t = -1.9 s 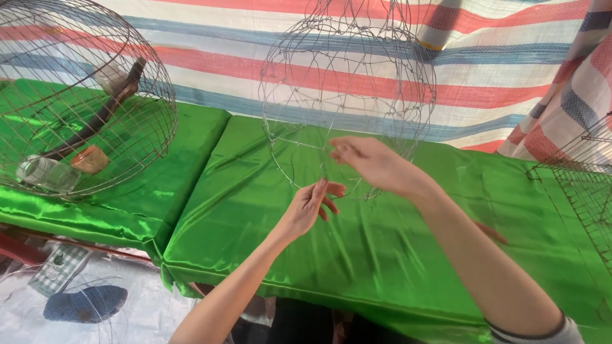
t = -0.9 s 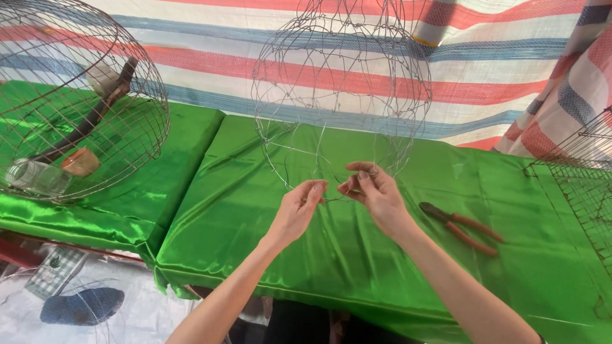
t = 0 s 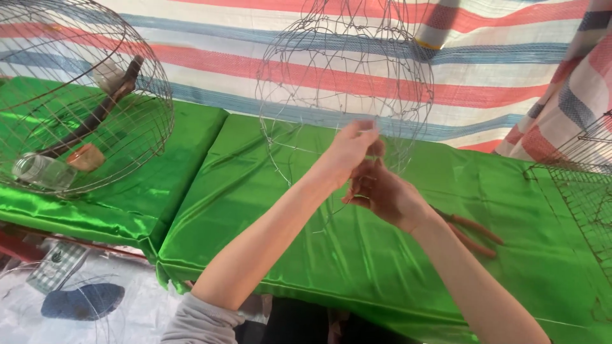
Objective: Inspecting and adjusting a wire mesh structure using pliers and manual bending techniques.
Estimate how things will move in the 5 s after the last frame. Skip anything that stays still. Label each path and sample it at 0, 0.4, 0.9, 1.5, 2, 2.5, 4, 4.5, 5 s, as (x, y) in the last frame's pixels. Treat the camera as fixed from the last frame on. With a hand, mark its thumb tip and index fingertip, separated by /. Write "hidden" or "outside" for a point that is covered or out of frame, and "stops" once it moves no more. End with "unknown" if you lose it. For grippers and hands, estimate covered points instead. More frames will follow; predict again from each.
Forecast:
left hand: (376, 131)/(372, 124) (374, 102)/(383, 97) (376, 107)/(385, 98) (377, 112)/(393, 115) (373, 111)/(390, 113) (370, 115)/(386, 116) (363, 150)/(355, 148) (282, 167)/(287, 161) (293, 179)/(291, 167)
right hand: (376, 157)/(352, 176) (392, 161)/(365, 164) (386, 165)/(367, 174) (382, 168)/(355, 183) (381, 169)/(360, 184) (382, 176)/(358, 184) (375, 180)/(352, 182) (385, 191)/(357, 196) (331, 212)/(336, 187)

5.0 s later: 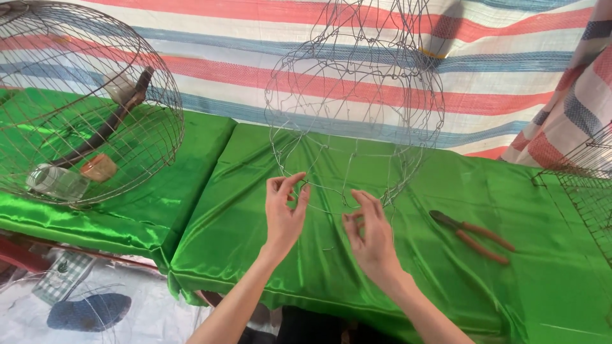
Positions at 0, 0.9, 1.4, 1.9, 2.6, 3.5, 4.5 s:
silver wire mesh basket: (355, 113) (366, 115) (364, 105) (370, 105) (366, 113) (365, 116) (360, 109)
left hand: (308, 187)/(306, 176) (282, 205)/(277, 192) (290, 184)/(293, 183) (308, 189)/(311, 187) (307, 197)/(311, 193) (308, 199)/(306, 185) (302, 198)/(300, 187)
right hand: (346, 220)/(351, 195) (368, 197)/(359, 192) (390, 169)/(378, 173) (402, 179)/(391, 187) (420, 223)/(407, 206) (453, 141)/(431, 149) (344, 192)/(347, 172)

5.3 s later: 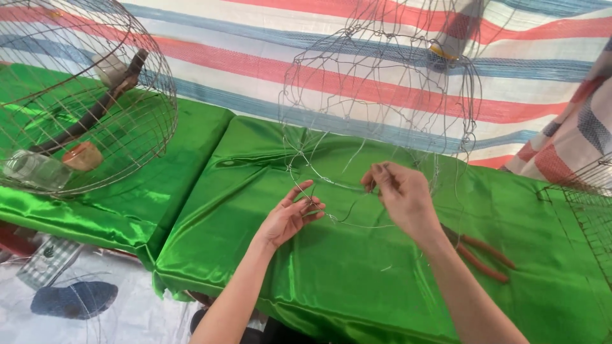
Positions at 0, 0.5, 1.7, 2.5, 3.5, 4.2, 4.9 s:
left hand: (305, 203)/(308, 181) (337, 209)/(342, 197) (341, 208)/(341, 204) (334, 196)/(331, 204) (334, 209)/(340, 205) (341, 225)/(344, 232) (346, 220)/(353, 205)
right hand: (377, 167)/(366, 186) (394, 122)/(381, 147) (393, 128)/(379, 152) (391, 135)/(377, 159) (393, 125)/(379, 144) (384, 137)/(369, 155) (376, 168)/(397, 139)

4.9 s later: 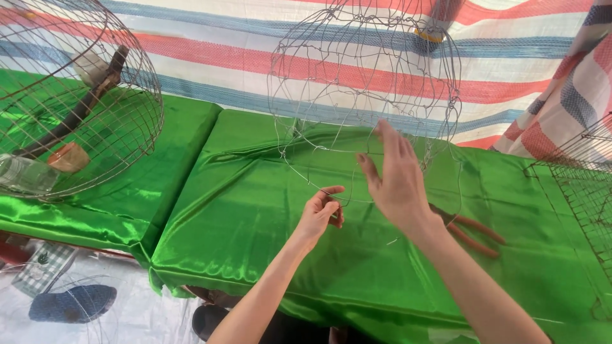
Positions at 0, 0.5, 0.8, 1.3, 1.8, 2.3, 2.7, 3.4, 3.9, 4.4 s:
silver wire mesh basket: (365, 96) (366, 102) (365, 105) (364, 101) (364, 101) (365, 105) (360, 108) (361, 107) (362, 102) (362, 100)
red-handled pliers: (465, 230) (465, 230) (465, 230) (465, 230) (465, 230) (465, 230) (465, 230) (475, 235) (464, 222) (487, 309)
left hand: (337, 205)/(343, 190) (339, 220)/(343, 215) (325, 218)/(328, 205) (313, 198)/(315, 191) (310, 190)/(316, 187) (313, 196)/(318, 194) (312, 199)/(319, 196) (309, 197)/(316, 193) stops
right hand: (360, 150)/(379, 120) (343, 194)/(333, 192) (349, 187)/(334, 195) (352, 178)/(336, 189) (347, 207)/(343, 191) (357, 247)/(353, 227) (471, 264)/(456, 256) (469, 245)/(479, 221) (473, 232)/(474, 217) (497, 327)/(468, 319)

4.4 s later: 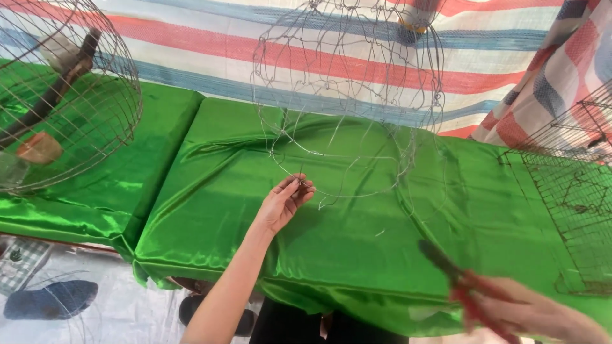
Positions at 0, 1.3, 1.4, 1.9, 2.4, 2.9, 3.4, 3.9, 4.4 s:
silver wire mesh basket: (348, 90) (349, 85) (350, 85) (349, 85) (350, 85) (350, 81) (351, 79) stops
red-handled pliers: (465, 285) (340, 177) (341, 176) (342, 182) (351, 179) (342, 168) (342, 161) (342, 158) (344, 156)
right hand: (472, 303)/(446, 297) (353, 174)/(352, 158) (353, 173)/(352, 157) (349, 179)/(354, 165) (363, 185)/(366, 165) (349, 166)/(349, 145) (352, 151)/(347, 136) (346, 148)/(351, 137) (347, 148)/(350, 131)

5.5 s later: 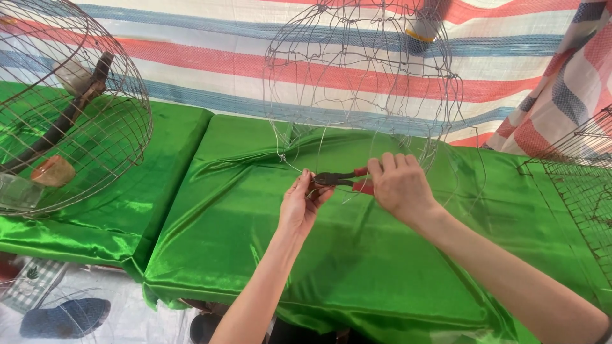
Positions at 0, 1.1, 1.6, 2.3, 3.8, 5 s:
red-handled pliers: (360, 180) (371, 184) (367, 190) stops
left hand: (306, 173)/(314, 177) (317, 179)/(321, 175) (320, 181)/(321, 176) stops
right hand: (370, 173)/(379, 173) (379, 199)/(394, 175) (373, 203)/(392, 184) (375, 205)/(393, 189) (373, 201)/(389, 210) (362, 200)/(381, 211)

